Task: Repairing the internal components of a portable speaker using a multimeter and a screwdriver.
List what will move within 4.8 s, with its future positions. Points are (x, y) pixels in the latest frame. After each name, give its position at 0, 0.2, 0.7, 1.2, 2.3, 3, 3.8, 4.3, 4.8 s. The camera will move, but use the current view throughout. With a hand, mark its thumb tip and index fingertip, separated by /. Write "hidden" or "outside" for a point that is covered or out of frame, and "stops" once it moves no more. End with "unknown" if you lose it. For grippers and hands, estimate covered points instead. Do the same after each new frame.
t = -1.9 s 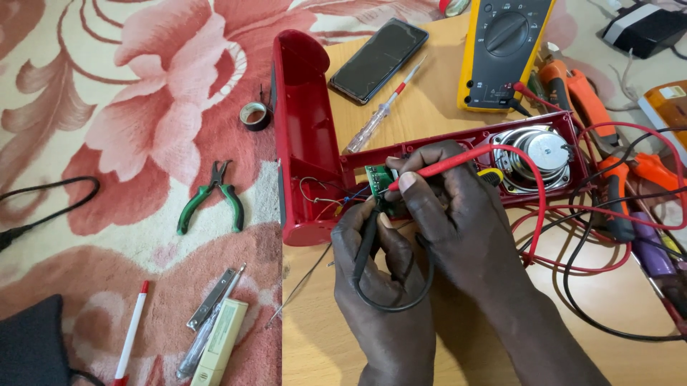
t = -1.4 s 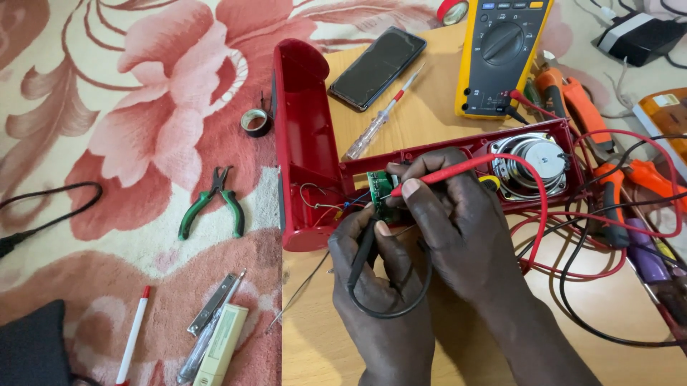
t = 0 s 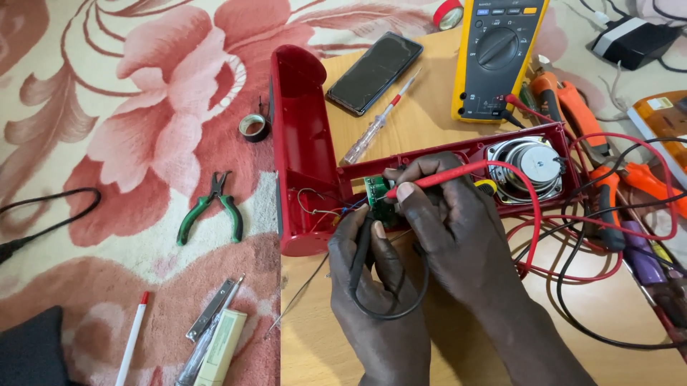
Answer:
black multimeter probe: (363, 247) (365, 244) (365, 242) (363, 242) (364, 249) (363, 247) (363, 249) (357, 241) (347, 251)
left hand: (373, 231)/(366, 211) (376, 229)/(367, 208) (375, 228)/(368, 209) (374, 228)/(367, 209) (377, 235)/(369, 214) (374, 235)/(371, 218) (374, 235)/(364, 215) (367, 222)/(352, 200) (358, 234)/(346, 211)

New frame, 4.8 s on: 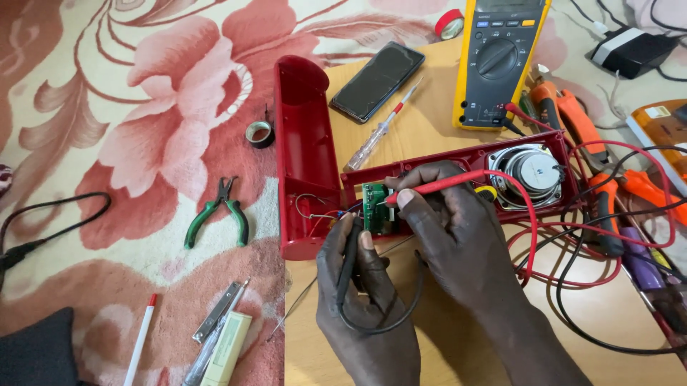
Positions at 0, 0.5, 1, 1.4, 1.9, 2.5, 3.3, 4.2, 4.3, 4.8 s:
black multimeter probe: (349, 257) (358, 224) (359, 221) (365, 225) (368, 228) (370, 232) (370, 233) (373, 251) stops
left hand: (360, 240)/(348, 218) (367, 209)/(355, 190) (366, 215)/(360, 197) (371, 211)/(368, 199) (377, 213)/(373, 199) (374, 216)/(372, 214) (376, 216)/(374, 214) (382, 243)/(377, 235) (379, 248)/(376, 235) (381, 239)/(374, 231)
right hand: (405, 194)/(399, 192) (406, 190)/(399, 189) (404, 188)/(397, 182) (400, 187)/(394, 177) (399, 190)/(393, 180) (393, 195)/(388, 186) (393, 195)/(388, 188) (396, 200)/(391, 193) (398, 199)/(392, 192) (407, 186)/(406, 182)

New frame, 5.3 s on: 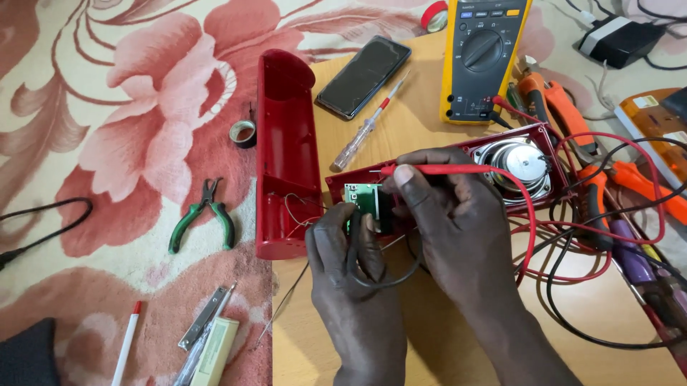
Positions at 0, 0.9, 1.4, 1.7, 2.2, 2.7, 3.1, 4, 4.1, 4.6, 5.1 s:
red multimeter probe: (435, 169) (420, 205) (487, 255) (453, 299) (537, 334) (535, 258) stops
black multimeter probe: (354, 238) (362, 244) (420, 286) (425, 376) (453, 382) outside (376, 327) stops
green circuit board: (362, 202) (365, 193) (366, 210) (366, 212) (365, 209) (367, 206) (370, 205) (367, 200) (367, 200) (374, 200) (347, 189)
red speaker cover shell: (289, 155) (289, 155) (289, 155) (289, 155) (289, 155) (289, 155) (289, 155) (289, 155) (289, 155) (287, 150) (276, 149)
left hand: (365, 223)/(354, 210) (377, 231)/(336, 186) (342, 232)/(330, 193) (338, 233)/(331, 190) (341, 232)/(334, 189) (348, 225)/(344, 189) (347, 225)/(352, 181) (330, 199)/(329, 176) (337, 209)/(332, 180) (346, 232)/(353, 171) (335, 215)/(332, 191)
right hand: (408, 172)/(395, 171) (372, 210)/(375, 190) (421, 269)/(412, 230) (429, 306)/(429, 275) (439, 336)/(474, 359) (437, 273)/(471, 325) (419, 250)/(420, 230) (408, 232)/(406, 217) stops

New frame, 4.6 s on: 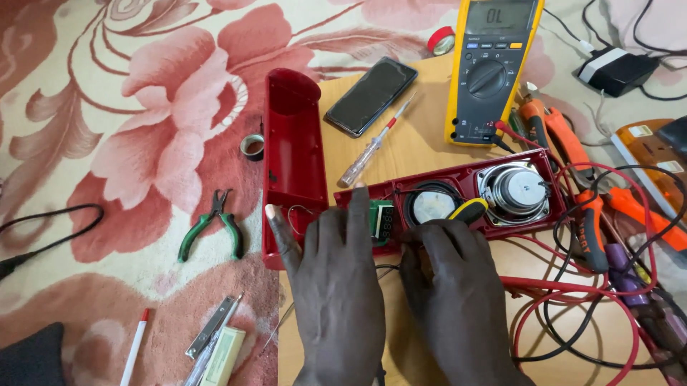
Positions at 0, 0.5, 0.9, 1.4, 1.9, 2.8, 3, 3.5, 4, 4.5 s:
green circuit board: (379, 221) (353, 211) (347, 206) (345, 204) (360, 208) (365, 213) (363, 213) stops
left hand: (351, 251)/(359, 192) (341, 234)/(339, 211) (335, 225)/(331, 204) (333, 221)/(324, 191) (348, 223)/(348, 219) (358, 250)/(375, 242) (360, 261)/(375, 253) (392, 254)/(378, 227) (390, 258)/(381, 234) (387, 264)/(381, 229)
right hand: (411, 251)/(409, 238) (410, 254)/(407, 237) (410, 252)/(407, 236) (409, 251)/(409, 229) (408, 252)/(405, 233) (408, 251)/(404, 233) (408, 251)/(403, 232) (406, 252)/(405, 231) (407, 250)/(405, 233) (406, 275)/(390, 222)

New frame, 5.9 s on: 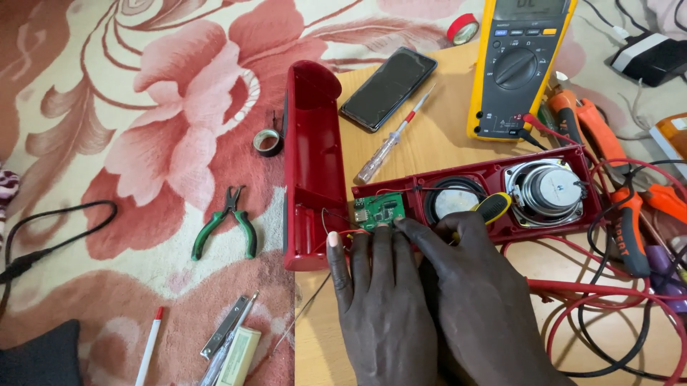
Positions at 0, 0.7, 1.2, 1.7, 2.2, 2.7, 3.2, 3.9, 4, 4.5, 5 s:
yellow and black screwdriver: (472, 219) (472, 219) (472, 219) (472, 219) (472, 219) (472, 219) (461, 228) (620, 210) (655, 202) (592, 204) (593, 200)
left hand: (409, 253)/(396, 228) (405, 262)/(397, 222) (406, 262)/(396, 225) (406, 262)/(400, 223) (405, 262)/(401, 223) (406, 265)/(403, 227) (406, 267)/(401, 229) (403, 276)/(400, 227) (405, 274)/(400, 228) (409, 270)/(400, 226) (411, 272)/(403, 228)
right hand: (422, 276)/(406, 225) (426, 279)/(404, 223) (424, 280)/(407, 223) (429, 278)/(412, 221) (423, 269)/(412, 225) (426, 267)/(411, 221) (438, 235)/(467, 293) (590, 222)/(587, 230) (608, 216)/(604, 222) (535, 217)/(534, 212) (531, 216)/(533, 202)

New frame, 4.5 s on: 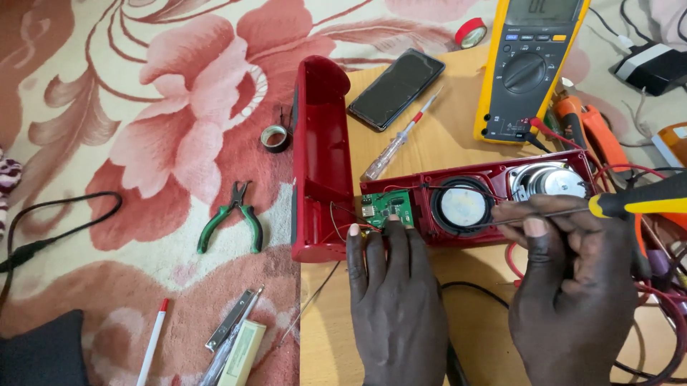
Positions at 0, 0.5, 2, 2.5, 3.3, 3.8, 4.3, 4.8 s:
yellow and black screwdriver: (599, 206) (600, 202) (659, 204) (667, 203) outside outside outside outside
left hand: (416, 268)/(407, 224) (417, 269)/(411, 226) (418, 265)/(426, 243) (420, 271)/(428, 243) (414, 270)/(428, 240) stops
right hand: (544, 217)/(543, 212) (540, 216)/(543, 203) (654, 205)/(659, 189) (662, 209)/(638, 197) outside (680, 196)/(685, 189) (676, 195)/(681, 187) (685, 190)/outside

